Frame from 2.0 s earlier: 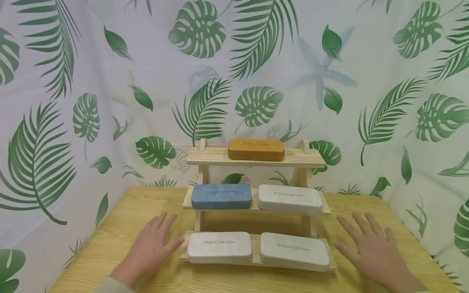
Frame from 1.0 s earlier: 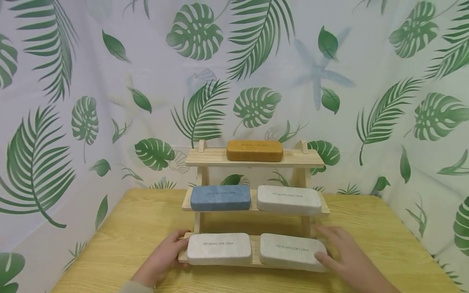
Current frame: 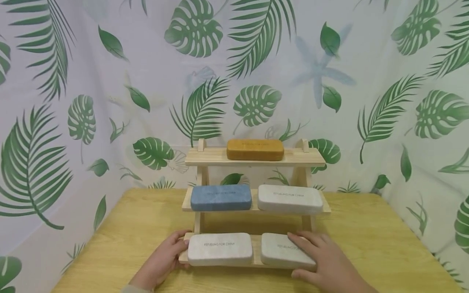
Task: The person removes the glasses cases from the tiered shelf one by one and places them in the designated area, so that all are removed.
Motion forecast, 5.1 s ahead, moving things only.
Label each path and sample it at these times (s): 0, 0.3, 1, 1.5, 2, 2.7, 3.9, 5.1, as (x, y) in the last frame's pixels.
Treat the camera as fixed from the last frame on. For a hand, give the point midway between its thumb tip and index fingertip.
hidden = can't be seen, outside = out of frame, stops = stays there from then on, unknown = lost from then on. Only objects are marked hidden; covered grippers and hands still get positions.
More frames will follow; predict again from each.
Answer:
white glasses case: (294, 251) (294, 251) (296, 256) (300, 261) (322, 254) (345, 243) (344, 214) (342, 210)
right hand: (291, 243) (292, 243) (293, 247) (296, 250) (317, 242) (339, 234) (341, 208) (338, 206)

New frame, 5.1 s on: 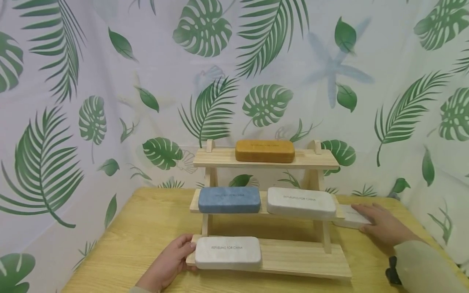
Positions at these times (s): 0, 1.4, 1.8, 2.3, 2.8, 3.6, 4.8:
right hand: (352, 211) (353, 195) (345, 199) (309, 224) (274, 237) (246, 242) (236, 246)

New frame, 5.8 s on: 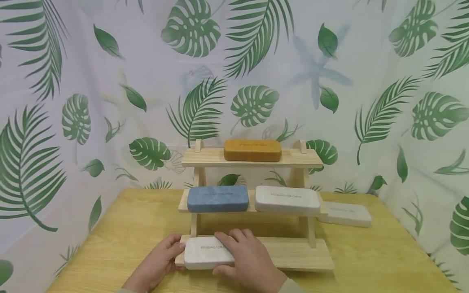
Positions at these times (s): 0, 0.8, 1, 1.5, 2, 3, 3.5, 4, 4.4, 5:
white glasses case: (217, 252) (221, 257) (224, 258) (237, 257) (258, 255) (323, 248) (358, 238) (354, 232) (350, 230) (347, 225)
right hand: (223, 242) (226, 246) (229, 246) (241, 246) (259, 244) (320, 237) (351, 231) (346, 224) (343, 223) (340, 218)

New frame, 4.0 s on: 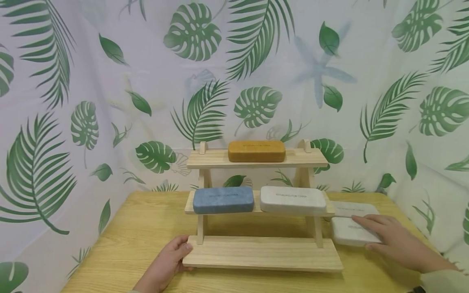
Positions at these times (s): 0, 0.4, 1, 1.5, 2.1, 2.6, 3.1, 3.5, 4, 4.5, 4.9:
white glasses case: (353, 211) (353, 211) (350, 206) (347, 202) stops
white glasses case: (362, 232) (358, 229) (355, 224) (352, 218) (351, 214) (350, 214) (355, 216) stops
right hand: (354, 224) (350, 222) (348, 217) (345, 213) (344, 210) (340, 211) (339, 202) (336, 198) (330, 195) (318, 195) (307, 194)

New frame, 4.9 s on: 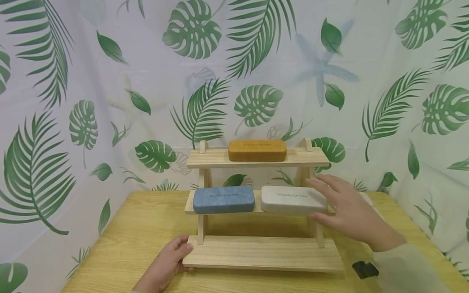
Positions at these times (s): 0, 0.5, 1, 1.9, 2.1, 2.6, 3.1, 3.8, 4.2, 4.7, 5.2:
white glasses case: (294, 199) (294, 199) (294, 199) (294, 199) (294, 201) (296, 204) (300, 208) (312, 215) (325, 225) (352, 232) (367, 233)
right hand: (309, 193) (296, 193) (290, 194) (288, 195) (288, 196) (289, 198) (293, 202) (304, 209) (316, 219) (343, 226) (356, 224)

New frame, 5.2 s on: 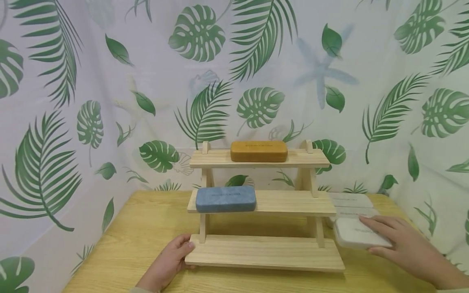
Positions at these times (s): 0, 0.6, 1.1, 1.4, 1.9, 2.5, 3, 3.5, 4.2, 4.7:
right hand: (357, 225) (355, 229) (354, 227) (353, 227) (351, 225) (349, 222) (349, 211) (342, 204) (320, 203) (299, 202)

